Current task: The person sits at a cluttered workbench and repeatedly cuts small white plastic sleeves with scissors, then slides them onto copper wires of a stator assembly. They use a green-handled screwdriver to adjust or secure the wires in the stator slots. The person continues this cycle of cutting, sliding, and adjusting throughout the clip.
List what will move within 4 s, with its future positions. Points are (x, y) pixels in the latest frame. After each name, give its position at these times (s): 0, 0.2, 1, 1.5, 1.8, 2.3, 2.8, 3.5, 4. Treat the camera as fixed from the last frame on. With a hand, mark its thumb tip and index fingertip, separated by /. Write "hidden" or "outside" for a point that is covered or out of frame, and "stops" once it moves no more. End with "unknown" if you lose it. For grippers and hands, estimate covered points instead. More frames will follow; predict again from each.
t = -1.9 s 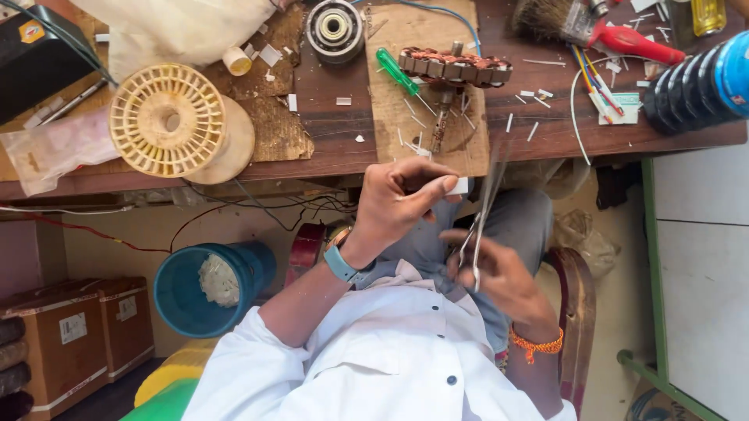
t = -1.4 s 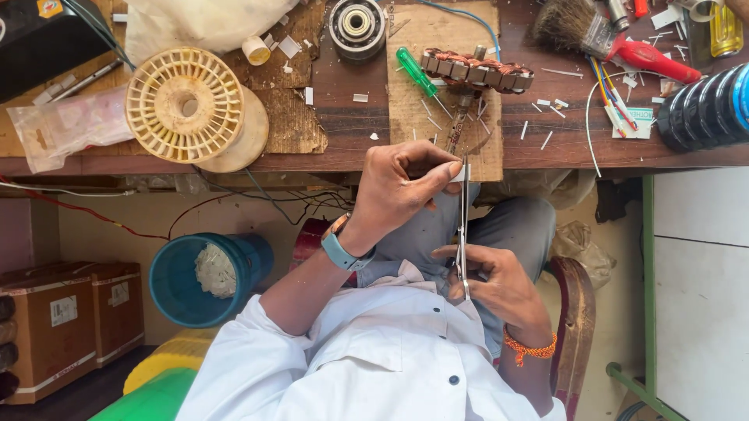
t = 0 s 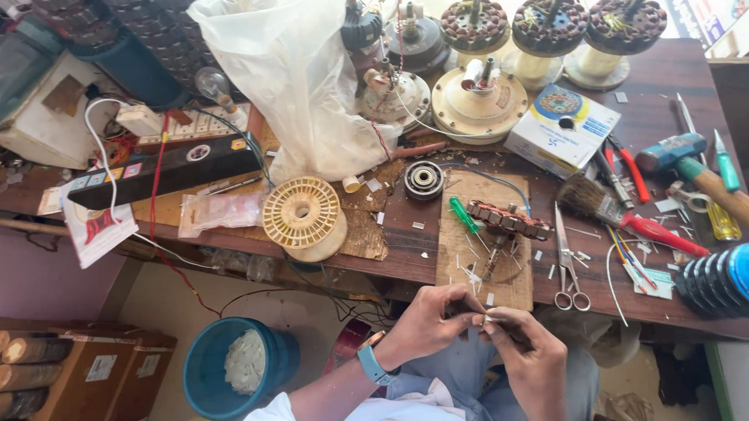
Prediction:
small white insulation piece: (487, 318) (492, 327) (510, 317) (522, 310) (502, 304) (493, 325) (489, 341) (481, 364) (503, 327)
left hand: (481, 319)/(479, 317) (487, 325)/(487, 325) (485, 301)/(486, 291) (512, 320)/(514, 302) (490, 305)/(496, 295) (489, 323)/(487, 321) (479, 320)/(475, 314) (469, 373)/(476, 353) (486, 346)/(497, 303)
right hand: (490, 326)/(491, 312) (494, 334)/(499, 323) (497, 299)/(497, 293) (535, 309)/(539, 301) (504, 310)/(513, 302) (493, 329)/(502, 323) (488, 320)/(491, 311) (494, 364)/(499, 359) (511, 332)/(512, 328)

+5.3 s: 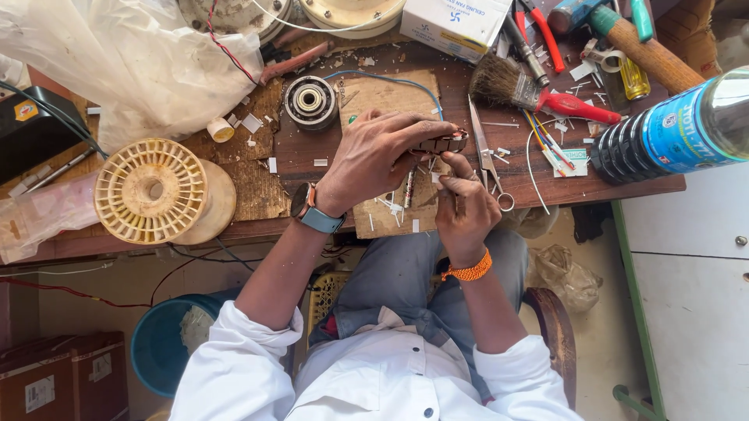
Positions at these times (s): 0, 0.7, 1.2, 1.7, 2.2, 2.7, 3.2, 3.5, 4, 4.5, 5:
copper-wound stator on shaft: (431, 141) (433, 135) (436, 135) (440, 129) (441, 130) (444, 131) (434, 129) (436, 131) (457, 128) (460, 127) (462, 121)
small white insulation piece: hidden hidden hidden (480, 147) (460, 141) (450, 142) (446, 143) (443, 141) (462, 137) stops
left hand: (421, 159)/(452, 123) (432, 152)/(454, 109) (420, 153)/(456, 119) (442, 143)/(465, 107) (446, 141)/(464, 107) (445, 148)/(463, 111) (437, 151)/(454, 110) (439, 147)/(452, 107) (460, 141)/(466, 107) (455, 139)/(464, 104) (450, 138)/(461, 105)
right hand: (440, 179)/(448, 183) (452, 173)/(462, 181) (451, 170)/(466, 175) (475, 146)/(488, 146) (464, 140)/(465, 142) (460, 151)/(462, 139) (457, 151)/(457, 139) (451, 150)/(451, 141) (465, 146)/(465, 139) (469, 145)/(466, 139) (461, 138)/(460, 136)

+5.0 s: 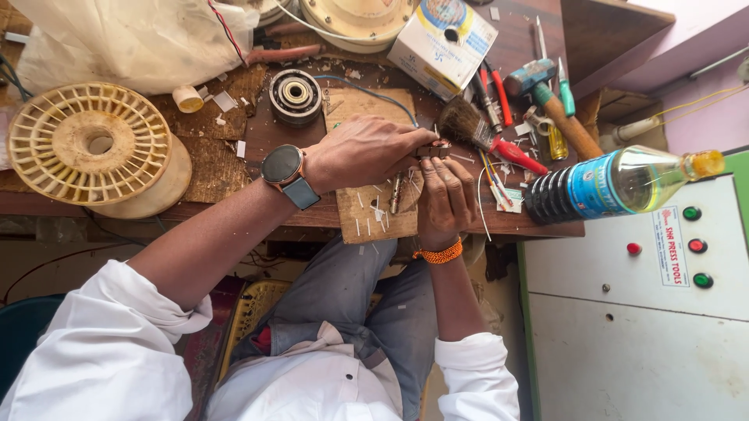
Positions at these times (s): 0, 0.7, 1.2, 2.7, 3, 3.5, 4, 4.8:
copper-wound stator on shaft: (429, 149) (409, 161) (403, 167) (412, 175) (411, 177) stops
small white insulation piece: (426, 159) (411, 175) (400, 178) (418, 185) (417, 188) (412, 189) stops
left hand: (414, 162)/(428, 136) (389, 171)/(410, 144) (382, 169)/(401, 154) (411, 193)/(417, 154) (411, 192)/(417, 154) (409, 196)/(409, 160) (409, 208)/(416, 160) (404, 191)/(413, 161)
right hand: (424, 164)/(426, 161) (413, 179)/(422, 143) (414, 185)/(416, 148) (416, 183)/(428, 153) (415, 189)/(429, 155) (414, 189)/(426, 158) (417, 192)/(428, 162) (405, 188)/(424, 158)

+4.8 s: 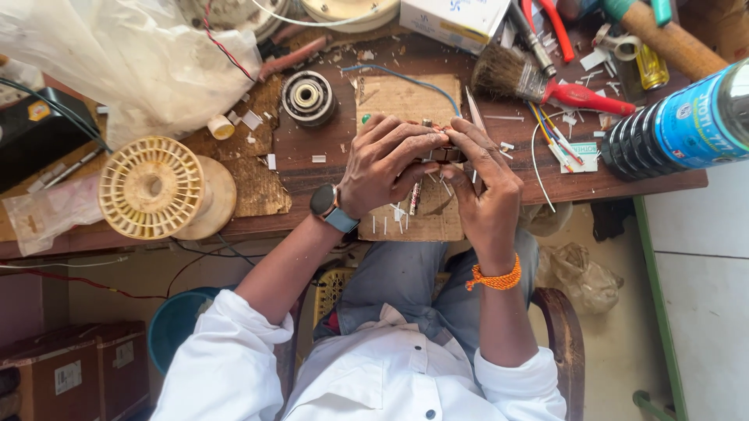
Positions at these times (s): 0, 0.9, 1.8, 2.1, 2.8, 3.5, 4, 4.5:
copper-wound stator on shaft: (440, 151) (433, 150) (441, 153) (452, 149) (445, 136) (409, 125) stops
small white insulation piece: (252, 119) (252, 119) (252, 119) (252, 119) (252, 119) (252, 119) (282, 144) (308, 164)
left hand: (438, 168)/(442, 134) (437, 164)/(429, 133) (447, 165)/(436, 144) (448, 169)/(451, 138) (438, 141)/(468, 108) (290, 162)/(281, 149) (259, 133)/(251, 110) (324, 175)/(306, 156)
right hand: (437, 166)/(454, 128) (434, 161)/(453, 131) (443, 158)/(456, 138) (490, 169)/(492, 147) (577, 195)/(570, 187) (566, 220)/(559, 209) (573, 249)/(564, 238) (577, 259)/(569, 249)

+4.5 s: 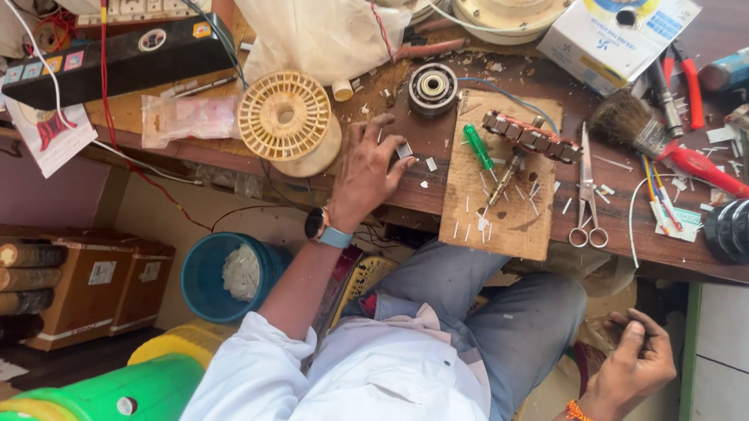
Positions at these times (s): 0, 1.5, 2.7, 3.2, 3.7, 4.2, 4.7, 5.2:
steel scissors: (586, 191) (532, 297) (636, 280) (595, 280) (610, 287) (469, 278) (476, 274) (507, 263)
small white insulation piece: (404, 151) (499, 222) (477, 223) (497, 270) (507, 263) (471, 229) (474, 231) (470, 206)
left hand: (414, 165)/(403, 143) (491, 215)/(495, 210) (485, 235)/(509, 202) (491, 274)/(500, 248) (501, 275)/(517, 251) (469, 219)/(472, 216) (471, 221)/(474, 221) (455, 201)/(458, 202)
right hand: (632, 328)/(626, 315) (493, 338)/(494, 285) (549, 307)/(549, 255) (498, 282)/(511, 266) (506, 270)/(530, 261) (441, 351)/(434, 302) (463, 342)/(447, 300) (469, 332)/(461, 289)

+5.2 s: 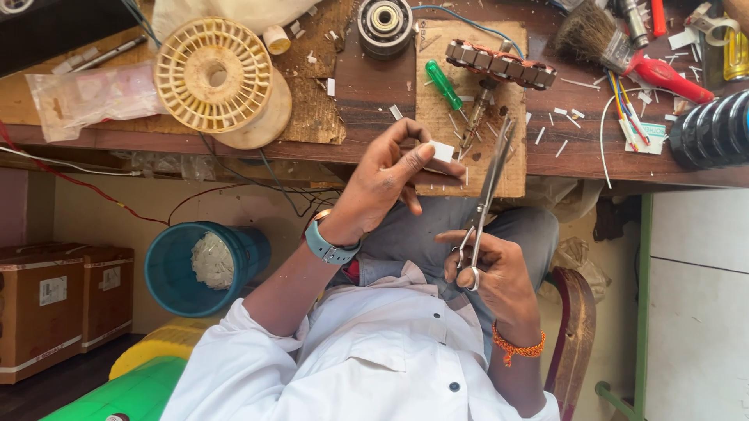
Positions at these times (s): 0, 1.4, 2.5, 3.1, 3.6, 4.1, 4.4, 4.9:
steel scissors: (485, 205) (461, 231) (587, 114) stops
small white insulation piece: (441, 151) (436, 165) (458, 201) (468, 197) (474, 186) (482, 175) (494, 173) (518, 170)
left hand: (424, 148)/(428, 148) (433, 156)/(442, 155) (453, 203)/(453, 201) (458, 199)/(462, 188) (483, 206)/(480, 202) (469, 181)/(474, 172) (476, 169)/(481, 162) (510, 181)/(515, 162)
right hand: (456, 281)/(442, 239) (445, 285)/(441, 269) (461, 210)/(465, 191) (470, 201)/(478, 186) (488, 211)/(501, 201) (489, 177)/(488, 165) (484, 158)/(483, 153) (519, 163)/(531, 150)

